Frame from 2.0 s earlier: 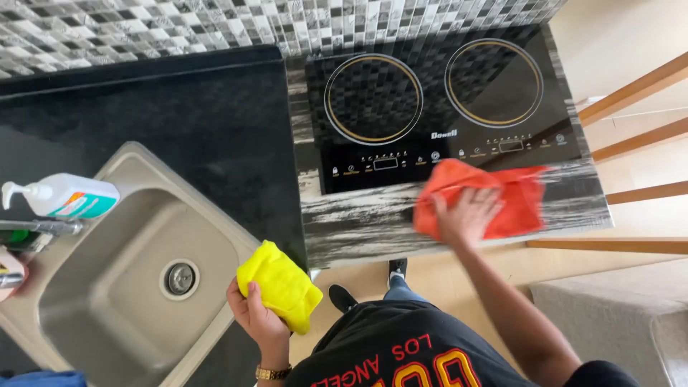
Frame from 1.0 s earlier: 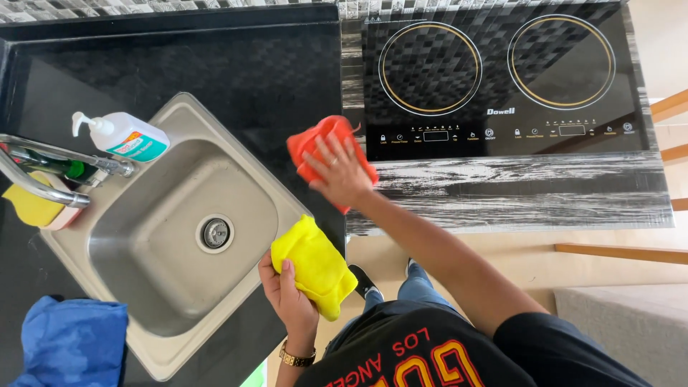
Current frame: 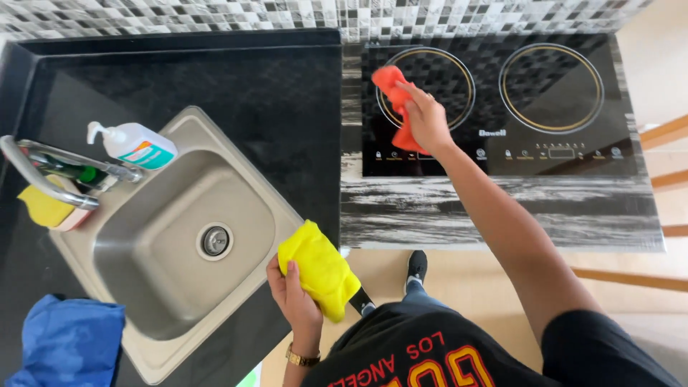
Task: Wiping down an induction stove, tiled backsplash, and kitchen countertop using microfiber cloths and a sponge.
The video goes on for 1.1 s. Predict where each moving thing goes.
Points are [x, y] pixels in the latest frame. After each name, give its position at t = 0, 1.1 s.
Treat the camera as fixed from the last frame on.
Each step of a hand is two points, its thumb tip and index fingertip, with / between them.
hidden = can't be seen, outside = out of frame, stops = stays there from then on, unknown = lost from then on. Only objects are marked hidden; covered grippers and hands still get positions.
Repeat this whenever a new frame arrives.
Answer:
red microfiber cloth: [401, 108] [357, 215]
yellow microfiber cloth: [318, 269] [343, 252]
left hand: [292, 259]/[284, 249] [318, 236]/[308, 223]
right hand: [412, 104]/[399, 85] [346, 250]/[329, 225]

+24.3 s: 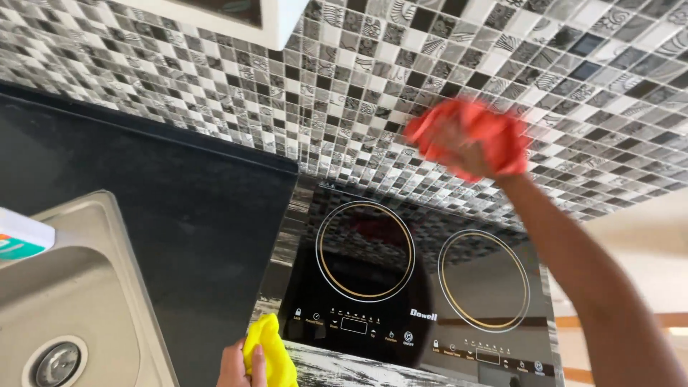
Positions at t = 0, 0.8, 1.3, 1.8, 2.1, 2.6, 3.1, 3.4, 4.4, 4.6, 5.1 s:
red microfiber cloth: [470, 138] [645, 149] [477, 202] [335, 157] [340, 148] [354, 262] [263, 385] outside outside [136, 383] [201, 377]
yellow microfiber cloth: [270, 355] [270, 350] [270, 347] [267, 366] [262, 374] outside outside stops
right hand: [509, 129]/[445, 130] [630, 154]/outside [441, 227]/[485, 214] [369, 175]/[367, 173] [367, 170]/[365, 166] [394, 250]/[390, 237] [367, 309]/[364, 291] [323, 350]/[321, 329] [279, 362]/[289, 379] [231, 334]/[228, 349] [279, 294]/[246, 331]

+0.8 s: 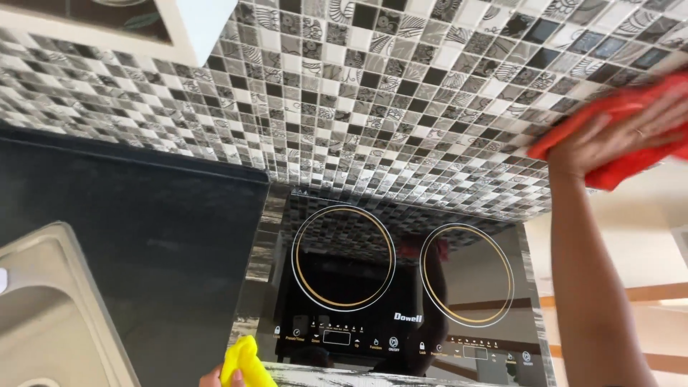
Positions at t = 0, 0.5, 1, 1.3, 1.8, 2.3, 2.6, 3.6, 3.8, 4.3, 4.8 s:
red microfiber cloth: [618, 131] [457, 196] [307, 162] [308, 154] [334, 270] outside outside outside outside outside [357, 184]
yellow microfiber cloth: [251, 372] [251, 369] outside outside outside outside stops
right hand: [603, 137]/[660, 103] [423, 224]/[466, 206] [342, 178]/[341, 176] [338, 175]/[337, 169] [374, 254]/[369, 241] [349, 319]/[346, 299] [306, 366]/[304, 344] outside [192, 375]/outside [247, 322]/[216, 364] [339, 178]/[341, 173]

